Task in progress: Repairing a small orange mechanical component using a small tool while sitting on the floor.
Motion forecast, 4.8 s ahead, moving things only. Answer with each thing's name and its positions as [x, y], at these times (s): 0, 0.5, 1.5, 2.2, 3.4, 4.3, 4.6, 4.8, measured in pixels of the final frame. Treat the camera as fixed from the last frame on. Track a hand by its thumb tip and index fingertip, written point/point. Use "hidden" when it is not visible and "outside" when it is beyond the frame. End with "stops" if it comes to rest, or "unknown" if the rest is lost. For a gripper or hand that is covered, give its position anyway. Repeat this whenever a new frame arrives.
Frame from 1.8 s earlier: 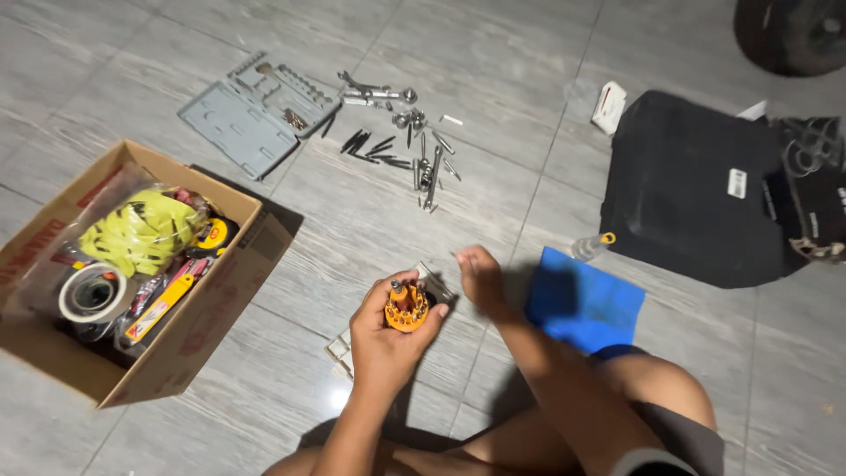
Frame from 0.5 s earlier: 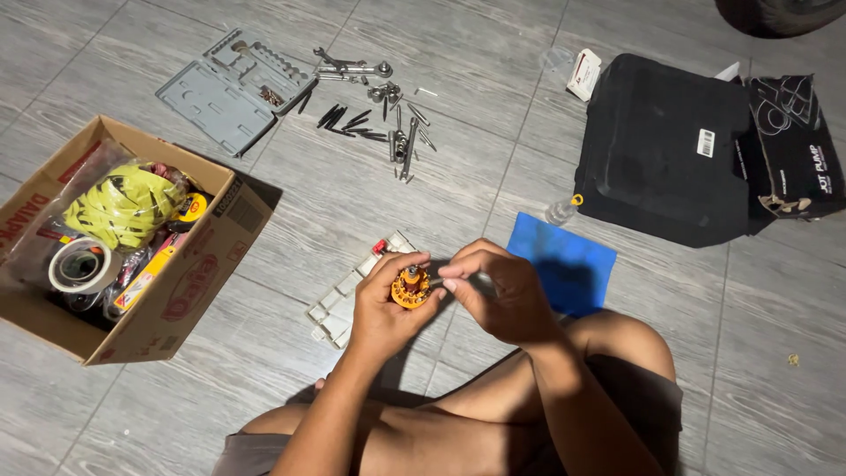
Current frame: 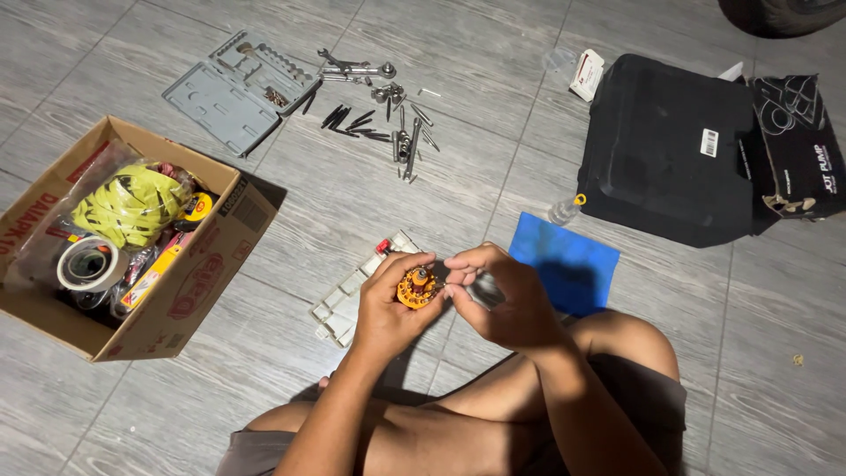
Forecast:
orange screwdriver bit holder: [418, 287] [424, 291] [420, 288] [411, 287] [388, 262] [380, 287] [386, 294] [397, 295]
left hand: [444, 290]/[433, 255] [448, 297]/[441, 260] [453, 298]/[438, 259] [446, 297]/[430, 255] [413, 263]/[402, 232] [413, 290]/[371, 263] [419, 301]/[383, 273] [427, 305]/[401, 272]
right hand: [450, 291]/[451, 269] [455, 294]/[449, 281] [453, 297]/[448, 278] [448, 293]/[443, 258] [418, 178]/[414, 151] [470, 255]/[471, 259] [464, 251]/[463, 241] [459, 250]/[453, 234]

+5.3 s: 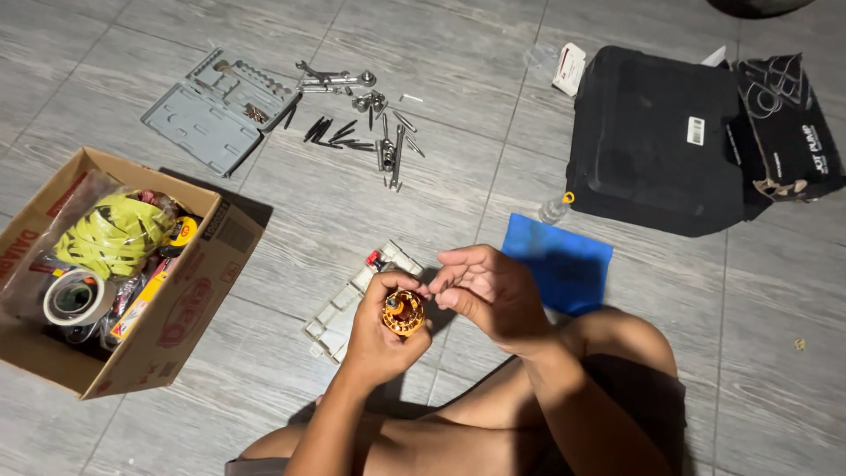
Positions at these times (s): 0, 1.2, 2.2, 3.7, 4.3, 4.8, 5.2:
orange screwdriver bit holder: [402, 312] [395, 312] [395, 312] [391, 313] [402, 316] [401, 301] [357, 288]
small silver screwdriver bit: [432, 294] [418, 303] [415, 306] hidden hidden hidden hidden
left hand: [431, 324]/[412, 288] [421, 322]/[402, 291] [420, 324]/[403, 291] [415, 321]/[375, 294] [421, 336]/[380, 255] [434, 309]/[408, 279] [392, 285]/[364, 265]
right hand: [444, 295]/[441, 258] [431, 302]/[430, 298] [427, 303]/[425, 305] [413, 322]/[410, 295] [405, 348]/[402, 305] [398, 336]/[405, 274] [439, 255]/[442, 243]

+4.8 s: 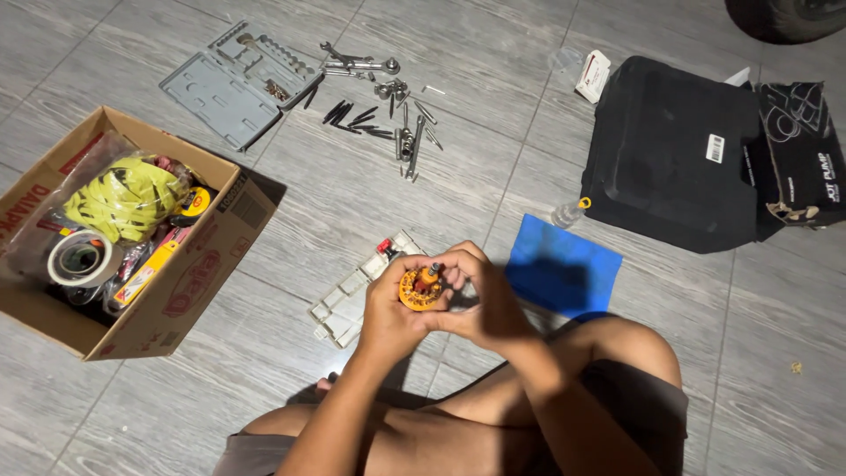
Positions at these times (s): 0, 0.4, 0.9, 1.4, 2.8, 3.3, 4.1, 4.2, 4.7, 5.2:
orange screwdriver bit holder: [422, 288] [378, 272] [366, 252] [363, 260] [431, 311] [429, 310] [433, 314] [434, 314] [436, 314] [423, 307]
small silver screwdriver bit: hidden hidden hidden [447, 222] [467, 298] [465, 298] [461, 305] [461, 305] hidden hidden
left hand: [454, 299]/[431, 267] [413, 271]/[387, 249] [394, 245]/[371, 230] [395, 257]/[375, 239] [462, 317]/[451, 291] [459, 318]/[448, 294] [465, 324]/[452, 297] [464, 326]/[453, 298] [464, 322]/[453, 299] [458, 317]/[445, 289]
right hand: [417, 323]/[428, 262] [452, 249]/[455, 237] [405, 185]/[418, 169] [433, 210]/[431, 214] [468, 304]/[464, 280] [470, 301]/[465, 281] [468, 311]/[471, 294] [468, 309]/[471, 295] [463, 311]/[464, 305] [473, 271]/[459, 261]

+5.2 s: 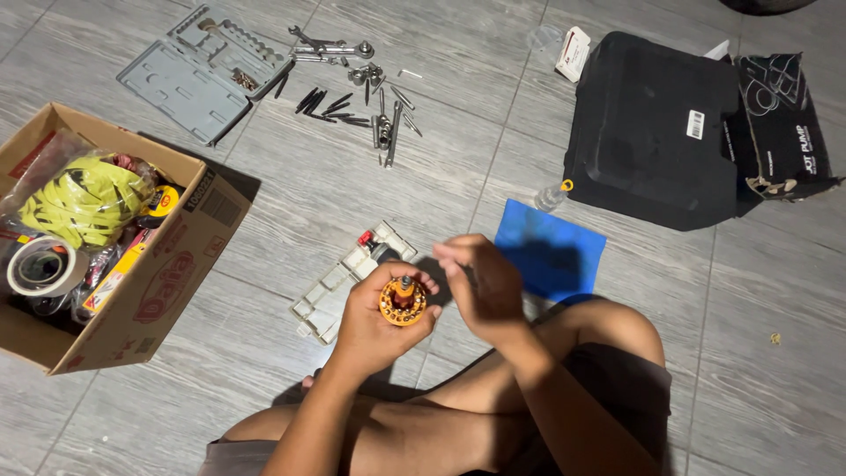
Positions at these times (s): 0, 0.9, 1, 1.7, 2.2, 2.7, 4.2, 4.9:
orange screwdriver bit holder: [402, 300] [379, 284] [383, 284] [377, 273] [352, 256] [368, 288] [393, 292] [390, 291]
small silver screwdriver bit: hidden hidden hidden hidden hidden [436, 258] [412, 294] hidden
left hand: [439, 309]/[424, 280] [413, 288]/[396, 260] [414, 288]/[400, 260] [408, 272]/[392, 251] [387, 259]/[359, 234] [413, 298]/[362, 266] [421, 304]/[406, 264] [412, 304]/[387, 256]
right hand: [452, 260]/[438, 250] [422, 215]/[426, 193] [421, 202]/[425, 179] [409, 143]/[403, 124] [436, 212]/[432, 214] [440, 261]/[442, 248] [416, 298]/[420, 291] [414, 300]/[416, 264]

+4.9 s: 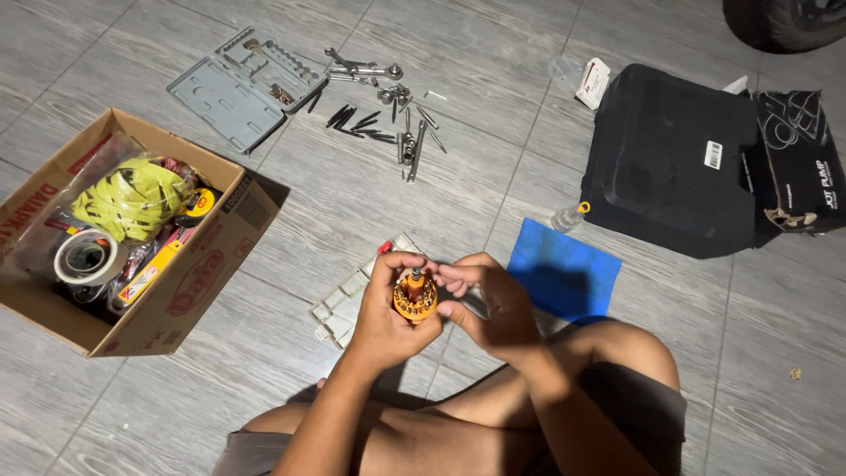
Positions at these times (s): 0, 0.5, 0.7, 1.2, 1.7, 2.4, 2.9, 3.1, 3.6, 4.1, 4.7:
orange screwdriver bit holder: [415, 295] [428, 299] [428, 295] [431, 289] [411, 285] [397, 284] [394, 279] [393, 276] [384, 271] [368, 255] [392, 286]
left hand: [435, 308]/[414, 261] [446, 318]/[433, 265] [453, 316]/[433, 257] [461, 300]/[437, 268] [439, 293]/[422, 266] [429, 288]/[415, 264] [423, 281]/[410, 258] [422, 277]/[409, 256] [413, 271]/[397, 251] [400, 262]/[370, 234] [431, 293]/[400, 264]
right hand: [438, 304]/[441, 270] [426, 323]/[432, 280] [424, 323]/[438, 260] [422, 313]/[448, 263] [452, 276]/[466, 241] [433, 244]/[446, 218] [426, 191]/[434, 171] [403, 187]/[400, 165] [404, 180]/[404, 163] [413, 205]/[418, 204] [468, 270]/[469, 264]

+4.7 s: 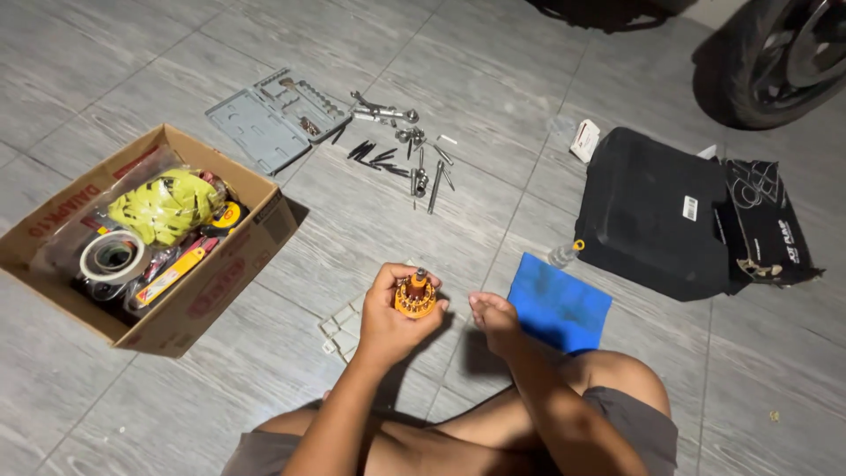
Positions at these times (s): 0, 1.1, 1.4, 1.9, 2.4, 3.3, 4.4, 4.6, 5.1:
orange screwdriver bit holder: [415, 296] [435, 302] [436, 302] [441, 304] [444, 304] [444, 306] [423, 296] [418, 294] [416, 299]
small silver screwdriver bit: [476, 312] [481, 281] [481, 283] [476, 296] [470, 299] [467, 297] hidden hidden hidden
left hand: [450, 305]/[424, 277] [459, 310]/[452, 285] [457, 309]/[450, 284] [463, 309]/[454, 286] [464, 310]/[457, 286] [464, 313]/[458, 290] [450, 304]/[435, 281] [448, 301]/[433, 278] [443, 307]/[430, 279]
right hand: [471, 299]/[472, 294] [478, 284]/[489, 280] [484, 284]/[488, 274] [484, 295]/[490, 280] [482, 300]/[486, 285] [476, 296]/[472, 297] [456, 318]/[459, 289] [450, 308]/[455, 277] [445, 280]/[451, 257]

